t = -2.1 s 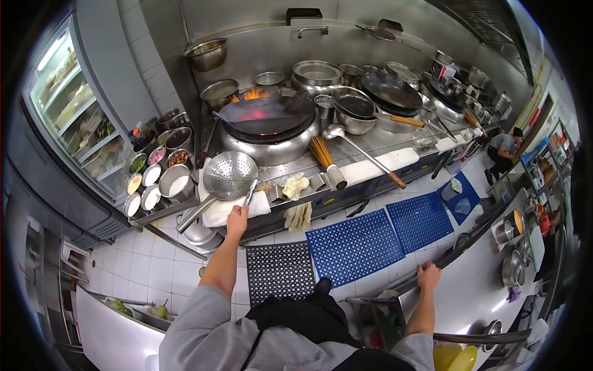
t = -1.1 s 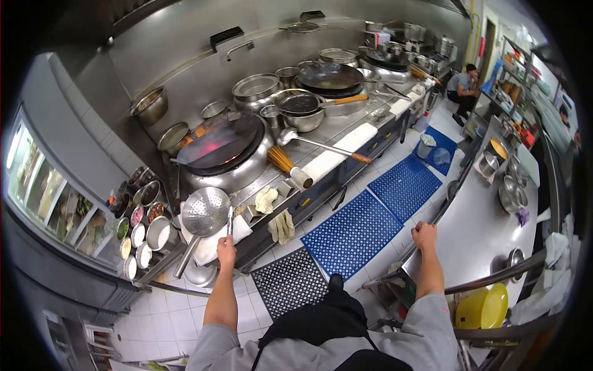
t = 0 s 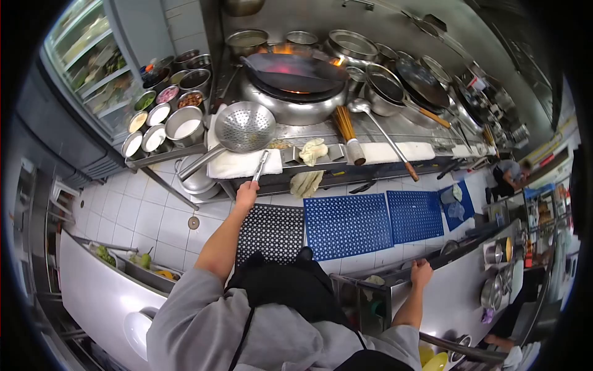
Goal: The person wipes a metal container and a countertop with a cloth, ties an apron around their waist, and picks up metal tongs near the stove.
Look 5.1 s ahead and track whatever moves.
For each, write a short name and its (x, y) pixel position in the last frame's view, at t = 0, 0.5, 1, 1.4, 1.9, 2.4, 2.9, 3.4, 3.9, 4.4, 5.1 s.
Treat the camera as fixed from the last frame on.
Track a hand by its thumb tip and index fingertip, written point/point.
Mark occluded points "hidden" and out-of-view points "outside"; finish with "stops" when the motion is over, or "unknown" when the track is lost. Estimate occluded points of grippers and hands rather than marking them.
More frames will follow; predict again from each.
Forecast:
metal tongs: (260, 167) (261, 167) (261, 204) (236, 251) (268, 242) (245, 243) (254, 248) (251, 248) (248, 247) (257, 226) (252, 218)
long metal ladle with wooden handle: (386, 137) (386, 137) (386, 137) (386, 137) (386, 137) (386, 137) (386, 137) (386, 137) (386, 137) (386, 137) (369, 137)
left hand: (254, 182)/(257, 188) (254, 181)/(255, 190) (253, 218)/(254, 226) (233, 258)/(222, 263) (263, 248)/(251, 254) (240, 251)/(231, 260) (248, 258)/(238, 256) (238, 260)/(237, 256) (236, 261)/(235, 257) (247, 245)/(245, 245) (253, 236)/(251, 236)
right hand: (416, 262)/(417, 266) (415, 263)/(418, 265) (415, 263)/(418, 266) (415, 263)/(418, 266) (416, 264)/(418, 266) (415, 264)/(417, 266) (415, 263)/(417, 266) (416, 263)/(418, 266) (404, 256)/(409, 259) (425, 179)/(425, 186) (378, 175)/(373, 176)

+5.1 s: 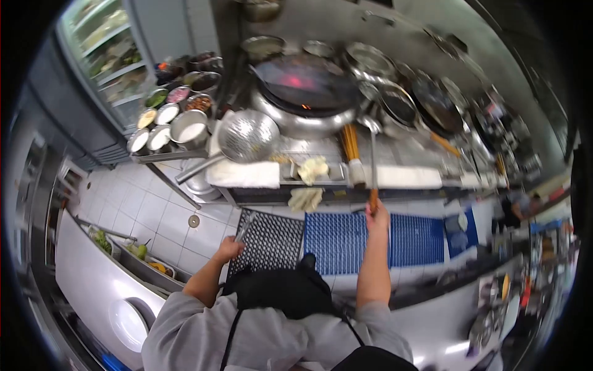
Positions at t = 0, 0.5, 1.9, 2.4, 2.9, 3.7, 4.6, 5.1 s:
metal tongs: (245, 228) (270, 220) (277, 236) (278, 238) (269, 242) (283, 250) (255, 233) (276, 236)
left hand: (244, 246)/(241, 245) (264, 224)/(273, 235) (270, 247)/(274, 239) (264, 253)/(268, 245) (255, 254)/(259, 250) (259, 282)/(259, 284) (219, 240)/(219, 240) (208, 269)/(207, 268)
right hand: (377, 199)/(372, 200) (305, 245)/(305, 240) (285, 245)/(270, 252) (273, 251)/(268, 257) (268, 255)/(274, 264) (284, 255)/(286, 268) (257, 248)/(268, 251) (273, 245)/(284, 246)

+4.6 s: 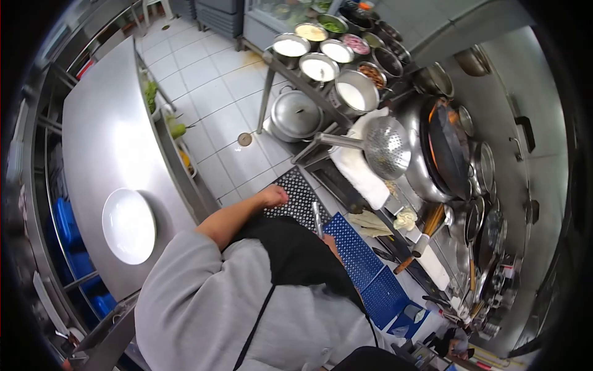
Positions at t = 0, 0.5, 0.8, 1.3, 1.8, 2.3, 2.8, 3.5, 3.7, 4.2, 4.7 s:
metal tongs: (317, 219) (329, 234) (324, 221) (314, 199) (323, 225) (331, 248) (322, 216) (404, 164) (426, 125) (444, 117) (453, 142)
left hand: (286, 202)/(285, 202) (250, 215)/(248, 212) (251, 216)/(247, 213) (248, 234)/(247, 231) (257, 216)/(256, 213) (282, 210)/(278, 210) (246, 188)/(245, 188) (240, 190)/(239, 191) (243, 184)/(243, 184) (238, 189)/(238, 189) (251, 183)/(252, 182)
right hand: (310, 233)/(314, 240) (323, 240)/(327, 245) (331, 239)/(337, 244) (334, 224)/(341, 226) (345, 233)/(350, 238) (329, 259)/(330, 262) (322, 227)/(316, 239) (402, 178)/(401, 192) (420, 133)/(413, 139) (435, 120)/(427, 128) (443, 147)/(436, 151)

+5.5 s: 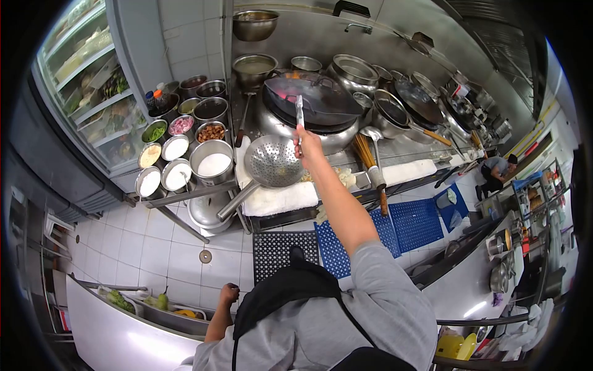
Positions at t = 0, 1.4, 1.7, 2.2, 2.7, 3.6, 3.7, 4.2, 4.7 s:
metal tongs: (299, 114) (324, 263) (317, 260) (306, 252) (290, 252) hidden hidden hidden hidden
left hand: (238, 290)/(238, 288) (281, 293)/(280, 292) (272, 300)/(272, 297) (156, 290)/(157, 294) (161, 294)/(165, 300) (160, 323)/(157, 320) (176, 320)/(178, 317) outside/(214, 365) outside/(186, 368)
right hand: (299, 125)/(294, 134) (333, 274)/(337, 268) (351, 276)/(358, 276) (313, 259)/(321, 256) (297, 253)/(304, 250) (283, 260)/(288, 248) (279, 260)/(283, 248) (269, 264)/(272, 253) (273, 262)/(279, 251)

